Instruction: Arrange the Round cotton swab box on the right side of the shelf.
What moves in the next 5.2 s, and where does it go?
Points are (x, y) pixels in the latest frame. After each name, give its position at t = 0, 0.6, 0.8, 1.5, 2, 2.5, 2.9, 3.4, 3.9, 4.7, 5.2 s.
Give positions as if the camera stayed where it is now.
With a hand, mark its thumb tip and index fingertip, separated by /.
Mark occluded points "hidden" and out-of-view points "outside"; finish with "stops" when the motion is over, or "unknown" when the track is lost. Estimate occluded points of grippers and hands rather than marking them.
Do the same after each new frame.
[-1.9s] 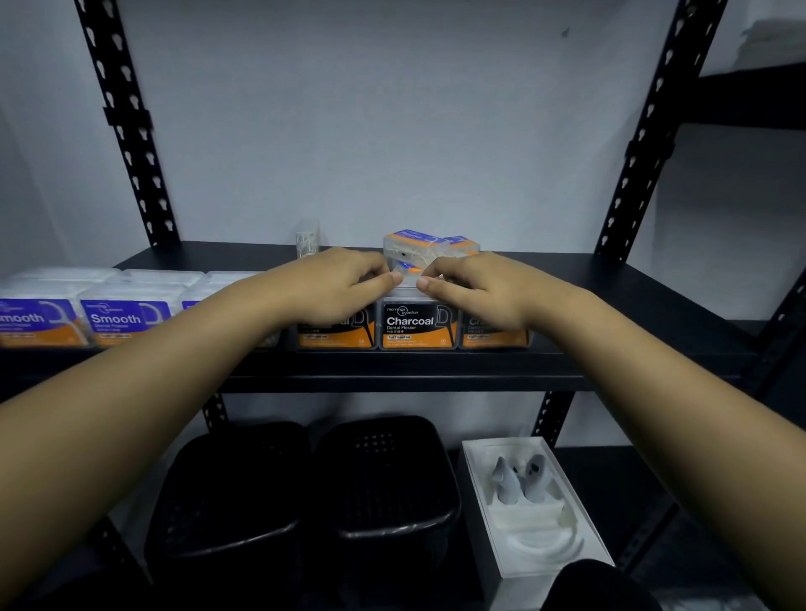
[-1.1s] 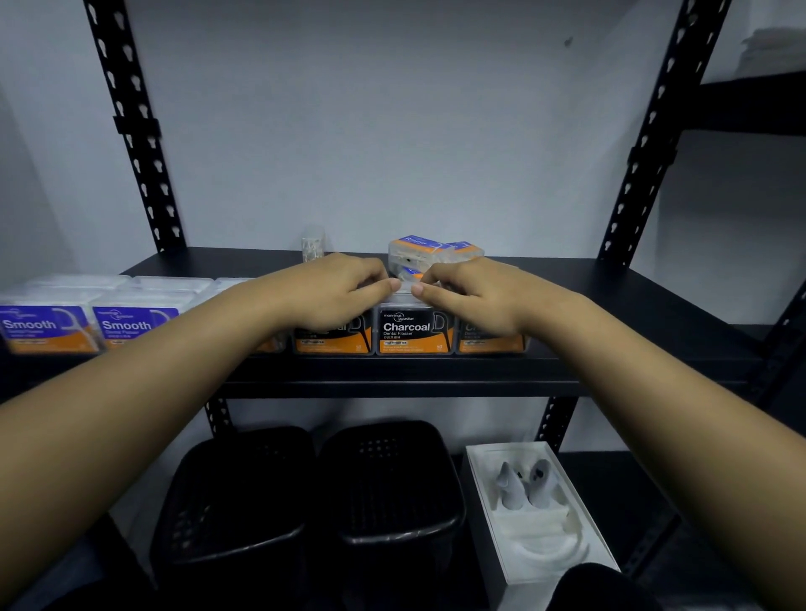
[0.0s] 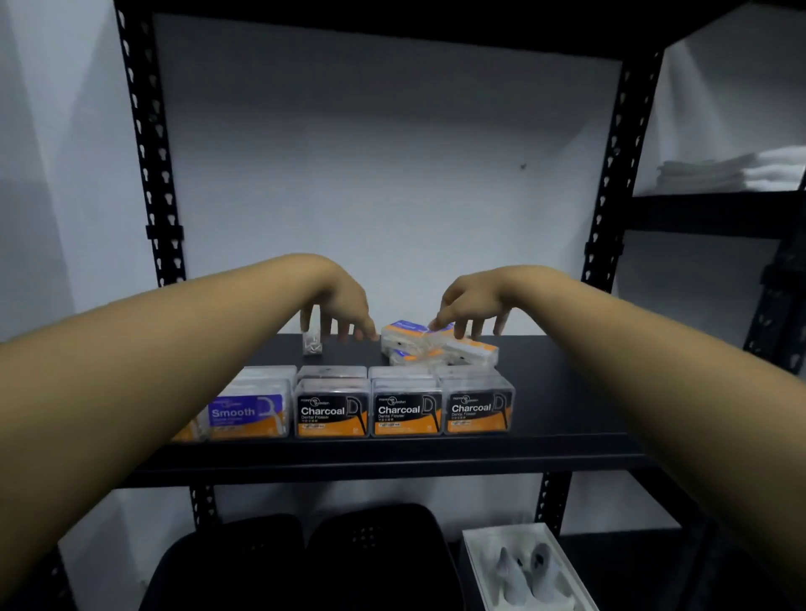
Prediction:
blue and orange Round box: (312, 338) (312, 338) (312, 338) (326, 332) (329, 335) (330, 324) (375, 295) (489, 308) (544, 380) (540, 394) (544, 393)
blue and orange Round box: (411, 336) (411, 336) (408, 334) (406, 334) (407, 335) (410, 328) (460, 295) (577, 330) (625, 384) stops
left hand: (375, 338)/(353, 343) (331, 309)/(314, 312) (326, 301)/(311, 296) (317, 324)/(331, 318) (347, 326)/(320, 314) (342, 325)/(327, 304) (388, 295)/(374, 275) (502, 309)/(492, 292) (563, 383)/(551, 363) (562, 399)/(546, 382) (577, 383)/(553, 360)
right hand: (429, 328)/(447, 329) (411, 323)/(434, 323) (398, 332)/(426, 334) (401, 342)/(418, 334) (401, 341)/(417, 332) (403, 340)/(420, 326) (461, 325)/(458, 297) (578, 340)/(556, 322) (619, 393)/(592, 376) (613, 400)/(587, 382) (615, 377)/(582, 359)

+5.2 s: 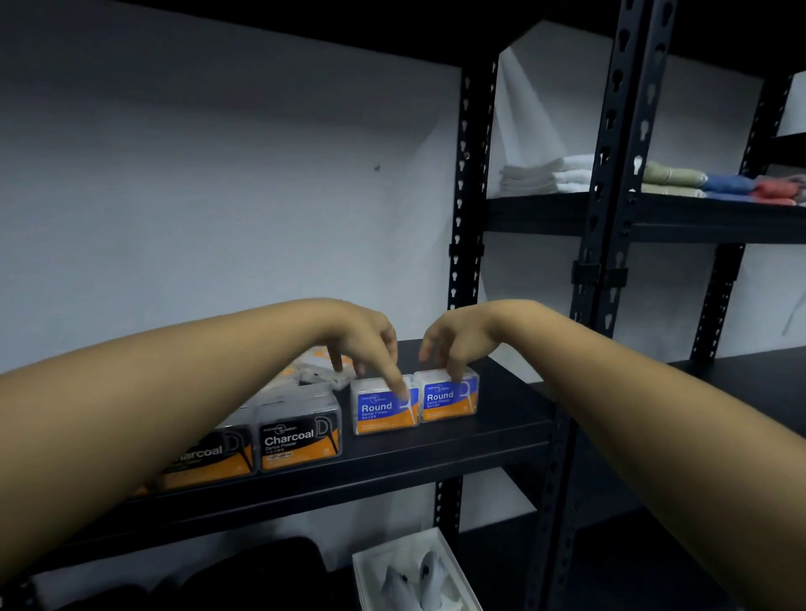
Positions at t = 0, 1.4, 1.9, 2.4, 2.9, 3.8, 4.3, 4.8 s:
blue and orange Round box: hidden (260, 379) (262, 379) (269, 374) (263, 376) (275, 332) (346, 329) (372, 345)
blue and orange Round box: (325, 372) (328, 369) (330, 364) (334, 365) (329, 369) (355, 326) (445, 321) (500, 346)
left hand: (405, 394)/(393, 370) (272, 383)/(251, 365) (270, 387)/(252, 366) (263, 393)/(265, 354) (269, 388)/(268, 355) (285, 332)/(275, 315) (357, 329)/(346, 311) (384, 343)/(375, 324)
right hand: (453, 381)/(425, 365) (311, 367)/(334, 353) (324, 382)/(329, 346) (346, 338)/(318, 339) (331, 371)/(320, 346) (356, 324)/(335, 306) (451, 323)/(425, 304) (506, 346)/(477, 326)

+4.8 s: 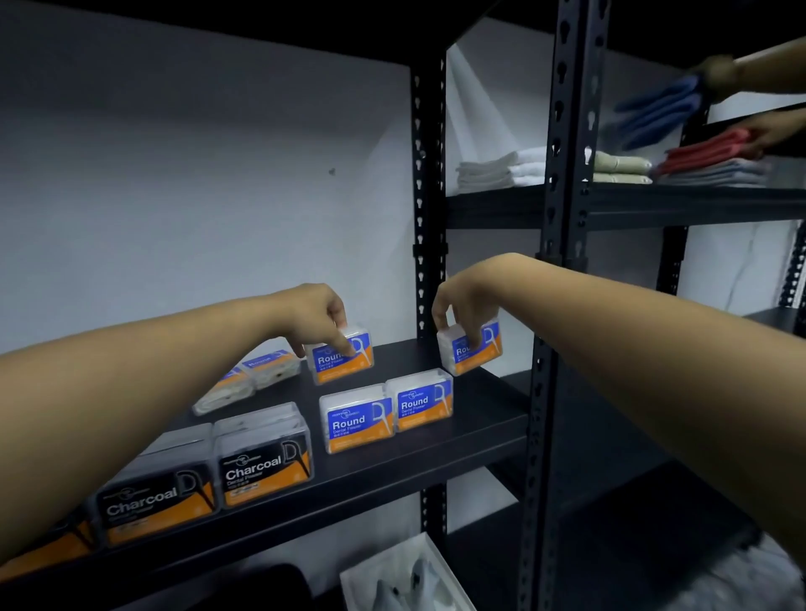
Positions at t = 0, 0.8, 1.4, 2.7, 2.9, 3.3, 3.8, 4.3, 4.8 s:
blue and orange Round box: (340, 357) (339, 384) stops
blue and orange Round box: (471, 345) (474, 384) (471, 391) stops
blue and orange Round box: (224, 392) (224, 392) (224, 392) (224, 392) (224, 392) (224, 392) (230, 391) (236, 393) (243, 392)
left hand: (352, 354)/(341, 334) (349, 384)/(341, 370) (341, 386)/(330, 381) (294, 355)/(290, 354) (245, 376)/(231, 377) (184, 389)/(164, 392) (204, 380)/(184, 369) (225, 385)/(207, 375) (230, 396)/(223, 366)
right hand: (477, 345)/(447, 326) (486, 383)/(457, 374) (375, 356)/(392, 349) (380, 352)/(394, 340) (362, 349)/(380, 349) (300, 341)/(317, 342) (253, 354)/(252, 336) (270, 385)/(264, 357) (276, 388)/(261, 355)

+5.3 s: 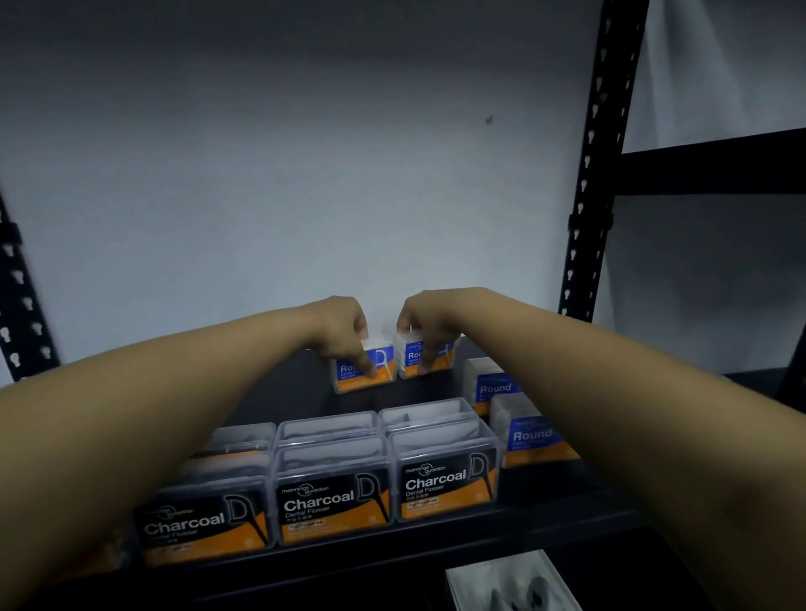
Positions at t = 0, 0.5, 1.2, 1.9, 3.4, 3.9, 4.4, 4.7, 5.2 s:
blue and orange Round box: (667, 409) (667, 409) (667, 409) (667, 409) (689, 409) (693, 412) (692, 408) (693, 413) (704, 423)
blue and orange Round box: (363, 367) (394, 318) (520, 306) (548, 349) (578, 368) (569, 370) (563, 364) (568, 366) (570, 371)
blue and orange Round box: (426, 353) (473, 313) (605, 318) (632, 350) (642, 375) (647, 375) (651, 376) hidden hidden
left hand: (375, 373)/(359, 354) (413, 325)/(392, 307) (559, 311)/(532, 287) (593, 355)/(565, 333) (621, 365)/(556, 378) (601, 357)/(555, 376) (569, 349)/(515, 373) (599, 366)/(556, 383) (601, 369)/(553, 385)
right hand: (421, 371)/(406, 341) (474, 325)/(457, 303) (612, 325)/(583, 301) (646, 350)/(610, 336) (598, 345)/(579, 351) (598, 357)/(595, 374) (612, 333)/(592, 365) (600, 355)/(590, 372) (605, 364)/(602, 385)

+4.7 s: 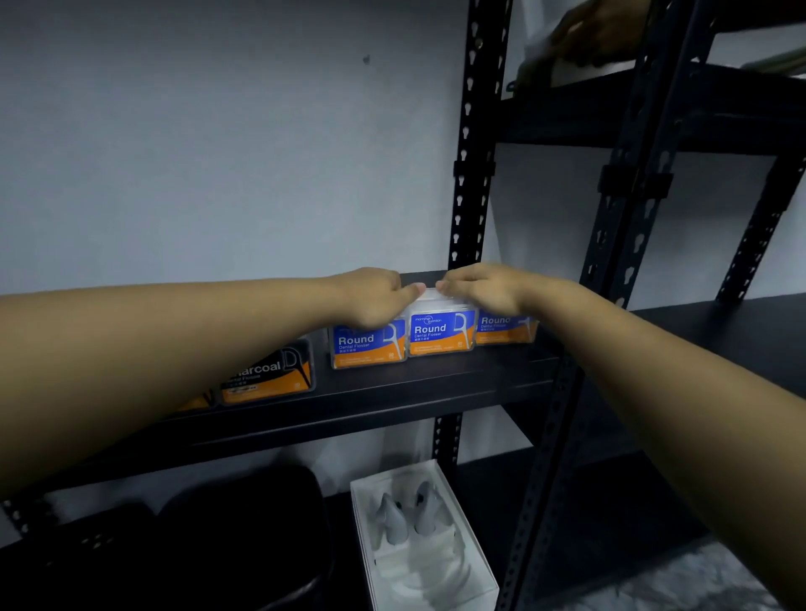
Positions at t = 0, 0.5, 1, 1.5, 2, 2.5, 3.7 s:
blue and orange Round box: (369, 343) (367, 344) (366, 351) (367, 357) stops
blue and orange Round box: (441, 329) (442, 332) (443, 340) (447, 345) stops
blue and orange Round box: (505, 325) (507, 330) (508, 337) (513, 342) stops
blue and orange Round box: (432, 296) (431, 301) (432, 306) (435, 311) (438, 313) (441, 317) (429, 311)
left hand: (425, 285)/(401, 304) (424, 287)/(397, 305) (425, 295)/(395, 316) (428, 297)/(395, 319) (428, 298)/(395, 321) (444, 305)/(402, 323) (425, 361)/(398, 319)
right hand: (436, 279)/(437, 297) (435, 285)/(440, 306) (436, 290)/(445, 313) (439, 293)/(451, 316) (438, 294)/(450, 316) (440, 293)/(451, 316) (442, 293)/(457, 318)

